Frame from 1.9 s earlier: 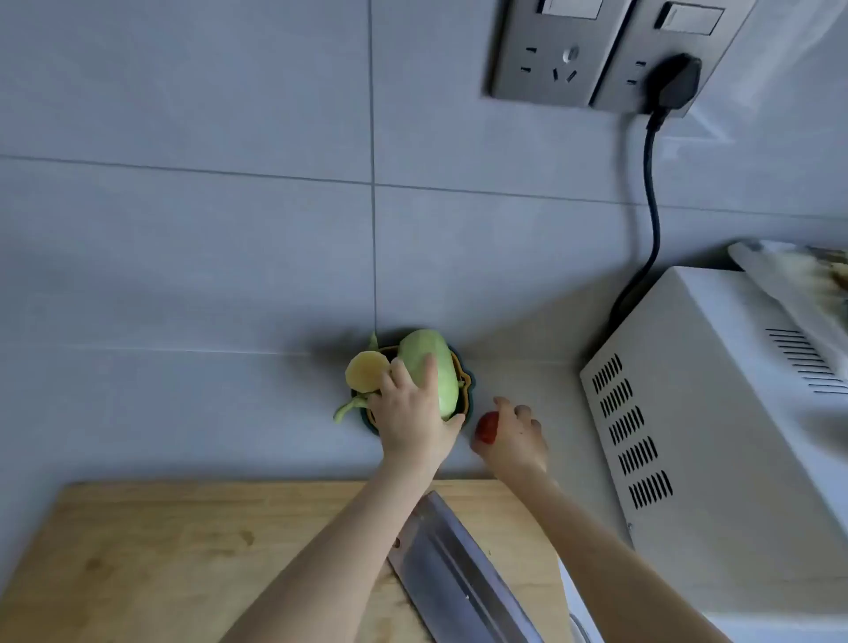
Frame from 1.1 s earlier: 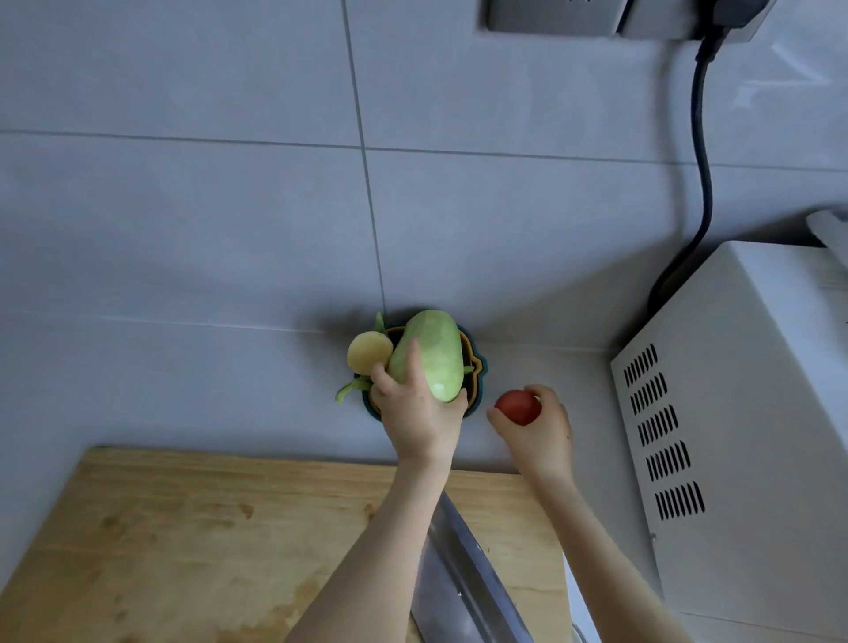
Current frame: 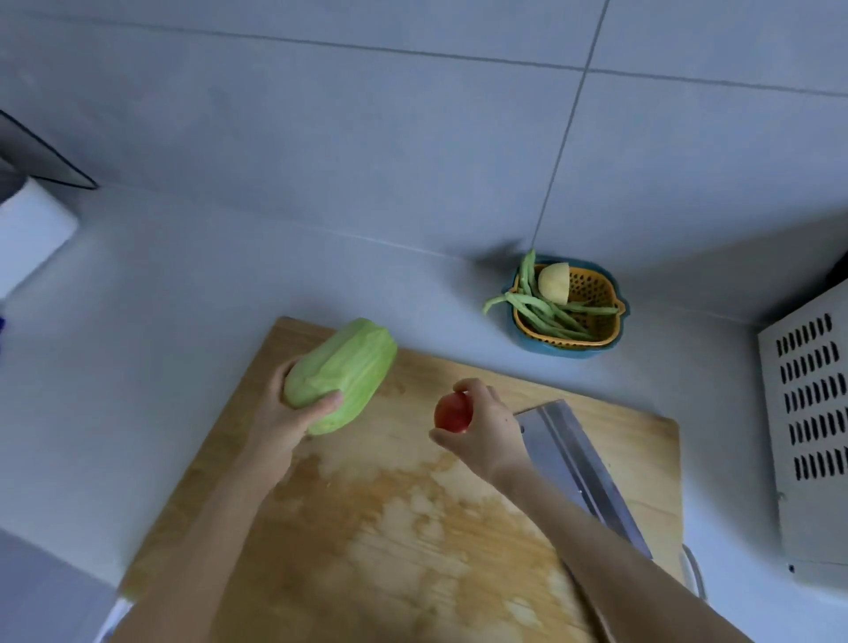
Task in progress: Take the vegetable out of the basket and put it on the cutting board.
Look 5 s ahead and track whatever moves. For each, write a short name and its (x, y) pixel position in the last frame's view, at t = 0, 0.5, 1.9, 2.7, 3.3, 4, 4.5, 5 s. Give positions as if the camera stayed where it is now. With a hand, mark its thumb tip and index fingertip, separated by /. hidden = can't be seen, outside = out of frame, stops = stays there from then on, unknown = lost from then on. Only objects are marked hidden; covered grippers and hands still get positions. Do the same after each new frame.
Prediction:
large peeled green vegetable: (342, 374) (299, 368) (273, 353) stops
red tomato: (454, 412) (390, 413) (401, 417) stops
peeled potato: (554, 282) (554, 282) (563, 278) (459, 436) stops
bunch of green beans: (541, 310) (541, 310) (541, 310) (541, 310) (531, 305) (590, 281) (604, 479) (492, 531)
left hand: (344, 396)/(312, 355) (292, 399)/(271, 341) (520, 311)/(519, 285) (465, 326)/(466, 310) (503, 301)/(500, 270) (510, 296)/(499, 266) (552, 290)/(554, 284) (469, 422)/(471, 417)
right hand: (430, 431)/(452, 387) (371, 436)/(384, 385) (547, 281)/(568, 259) (492, 393)/(488, 374) (525, 323)/(538, 296) (565, 281)/(584, 260) (573, 465)/(589, 454) (468, 529)/(515, 505)

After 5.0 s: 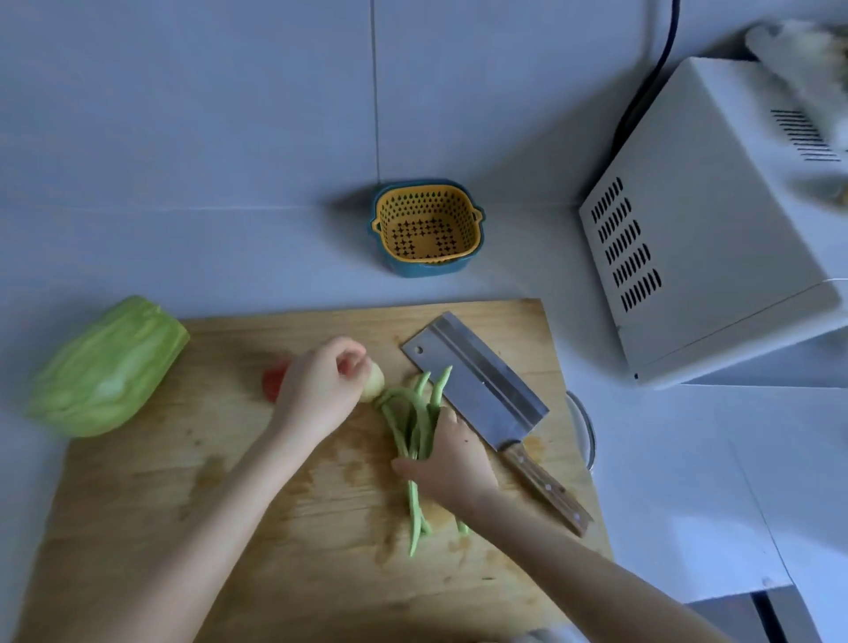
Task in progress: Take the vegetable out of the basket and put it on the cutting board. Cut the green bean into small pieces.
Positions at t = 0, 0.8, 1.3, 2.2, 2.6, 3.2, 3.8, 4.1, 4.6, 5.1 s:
bunch of green beans: (419, 448) (444, 466) (435, 467) (441, 453) (430, 464) (387, 476) (411, 467) (429, 462) (461, 426) (484, 440)
steel cleaver: (476, 379) (467, 378) (492, 356) (530, 370) (508, 379) (529, 368) (532, 369) (531, 367) (532, 385) (539, 381)
left hand: (366, 358)/(367, 353) (421, 432)/(402, 439) (404, 500)/(397, 490) (436, 431)/(413, 411) (415, 442)/(400, 428) (371, 495)/(377, 479) (464, 475)/(420, 424) (479, 456)/(468, 411) (467, 435)/(438, 409) (483, 403)/(483, 403)
right hand: (397, 455)/(432, 417) (512, 469)/(525, 450) (556, 443)/(558, 430) (568, 457)/(591, 470) (549, 473)/(579, 483) (566, 455)/(579, 476) (570, 453)/(577, 474) (572, 452)/(579, 475) (575, 471)/(590, 489) (573, 456)/(590, 465)

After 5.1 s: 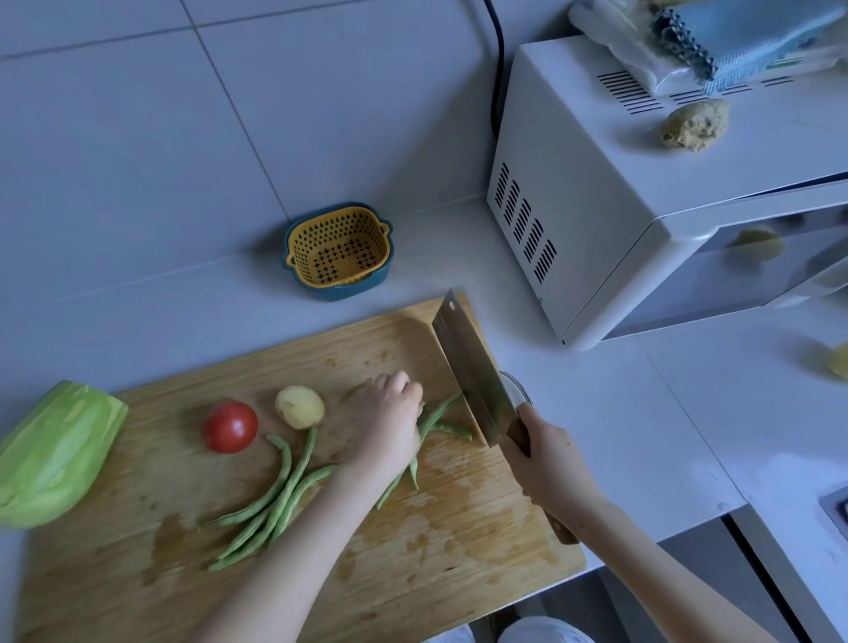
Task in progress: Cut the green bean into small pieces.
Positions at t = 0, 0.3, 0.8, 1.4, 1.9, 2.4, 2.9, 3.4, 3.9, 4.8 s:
bunch of green beans: (420, 437) (430, 448) (420, 426) (425, 436) (399, 388) (404, 381) (401, 383) (401, 383) (416, 367) (412, 369)
steel cleaver: (472, 369) (470, 368) (456, 378) (447, 374) (438, 350) (417, 351) (420, 347) (395, 360) (428, 344) (406, 364)
left hand: (415, 402)/(416, 402) (440, 400)/(404, 389) (416, 453)/(400, 399) (435, 450)/(418, 413) (398, 399)/(376, 377) (398, 393)/(378, 371) (397, 403)/(383, 378) (397, 409)/(383, 377) (419, 385)/(393, 352) (400, 392)/(394, 374)
right hand: (503, 432)/(518, 437) (496, 435)/(510, 438) (486, 446)/(497, 445) (474, 447)/(481, 447) (471, 415)/(484, 418) (453, 412)/(467, 418) (450, 414)/(464, 421) (435, 413)/(447, 415) (463, 408)/(476, 415) (449, 417)/(457, 416)

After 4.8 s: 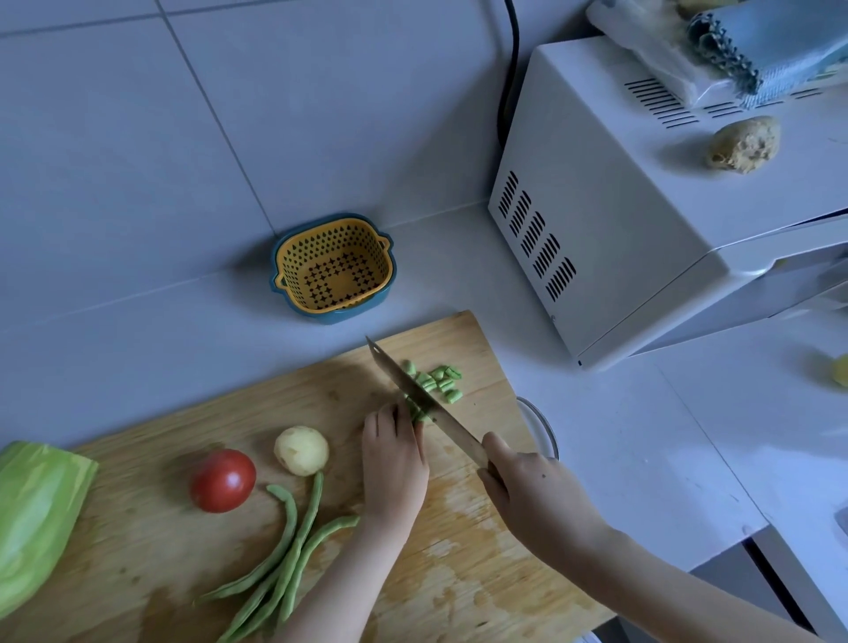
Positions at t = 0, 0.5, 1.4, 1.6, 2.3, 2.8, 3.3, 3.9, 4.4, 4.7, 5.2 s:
bunch of green beans: (424, 400) (426, 391) (421, 383) (417, 385) (415, 392) (417, 391) (417, 393) (413, 396) (414, 396) (414, 400) (414, 392)
steel cleaver: (425, 403) (422, 378) (433, 363) (428, 362) (408, 360) (386, 371) (394, 392) (384, 385) (377, 405) (385, 395) (376, 426)
left hand: (413, 427)/(405, 407) (410, 418)/(402, 397) (405, 403)/(395, 390) (404, 402)/(395, 391) (398, 412)/(380, 399) (388, 423)/(400, 418) (385, 435)/(392, 430) (387, 446)/(377, 430) (387, 456)/(391, 441) (386, 468)/(377, 446) (391, 472)/(381, 454)
right hand: (477, 464)/(486, 461) (469, 436)/(482, 441) (489, 401)/(499, 396) (487, 400)/(500, 397) (475, 402)/(493, 398) (448, 413)/(459, 411) (461, 421)/(472, 416) (460, 426)/(478, 422) (447, 435)/(459, 432) (458, 437)/(476, 433) (449, 456)/(454, 454)

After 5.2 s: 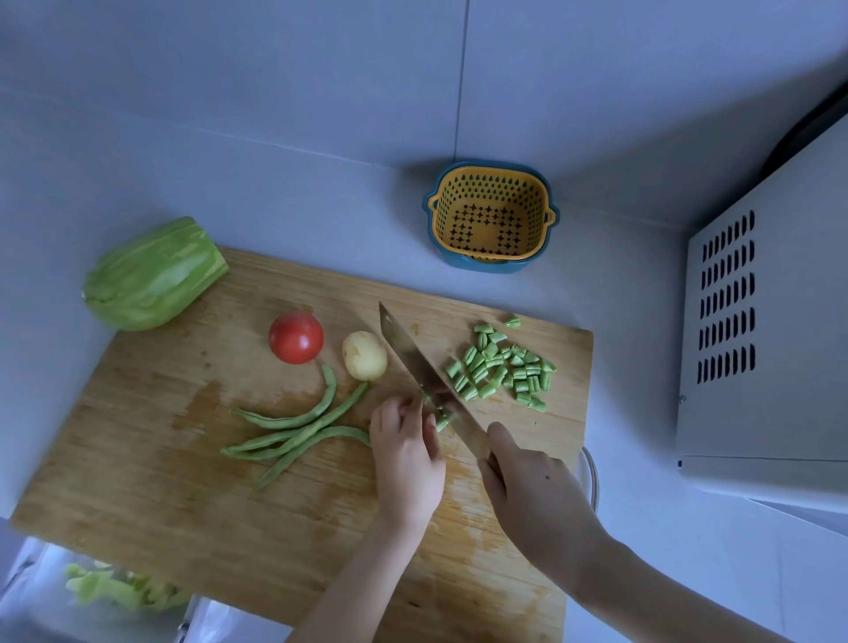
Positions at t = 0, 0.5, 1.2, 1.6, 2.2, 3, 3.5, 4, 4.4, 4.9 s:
bunch of green beans: (485, 374) (493, 372) (494, 371) (493, 371) (495, 372) (316, 422) (415, 443) (437, 417) (430, 414) (440, 410)
steel cleaver: (432, 379) (447, 364) (459, 384) (452, 371) (512, 334) (478, 363) (473, 369) (487, 367) (482, 376) (456, 397)
left hand: (421, 426)/(422, 405) (424, 424)/(426, 396) (433, 425)/(438, 423) (436, 421)/(444, 417) (464, 371)/(465, 364) (314, 448)/(294, 390) (414, 479)/(400, 446) (474, 432)/(432, 383) (435, 434)/(420, 403) (436, 437)/(428, 402)
right hand: (479, 452)/(485, 454) (480, 441)/(495, 448) (500, 465)/(515, 474) (491, 443)/(503, 449) (551, 433)/(586, 449) (550, 458)/(569, 458) (526, 455)/(546, 458) (540, 451)/(562, 464) (535, 463)/(552, 469) (510, 465)/(522, 475)

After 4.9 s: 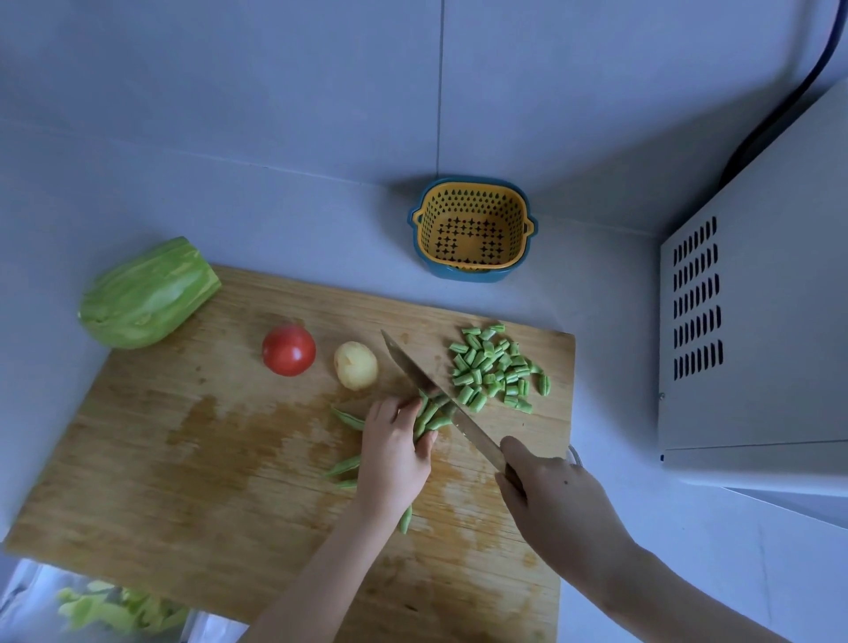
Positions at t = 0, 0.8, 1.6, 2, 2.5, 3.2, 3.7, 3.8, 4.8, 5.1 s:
bunch of green beans: (431, 415) (443, 402) (446, 400) (454, 390) (459, 387) (455, 388) (464, 380) (467, 380) stops
steel cleaver: (444, 400) (453, 386) (454, 396) (435, 392) (447, 398) (436, 384) (415, 401) (422, 397) (420, 400) (426, 386)
left hand: (428, 442)/(419, 408) (438, 432)/(420, 407) (430, 444)/(410, 412) (414, 436)/(417, 419) (425, 438)/(413, 412) (417, 439)/(398, 412) (397, 443)/(398, 422) (398, 443)/(400, 423) (399, 440)/(399, 418) (406, 440)/(398, 414)
right hand: (498, 463)/(509, 472) (505, 451)/(513, 459) (503, 471)/(516, 479) (484, 459)/(488, 461) (493, 472)/(507, 482) (477, 470)/(495, 482) (452, 475)/(461, 480) (453, 475)/(465, 481) (454, 473)/(462, 478) (457, 472)/(472, 488)

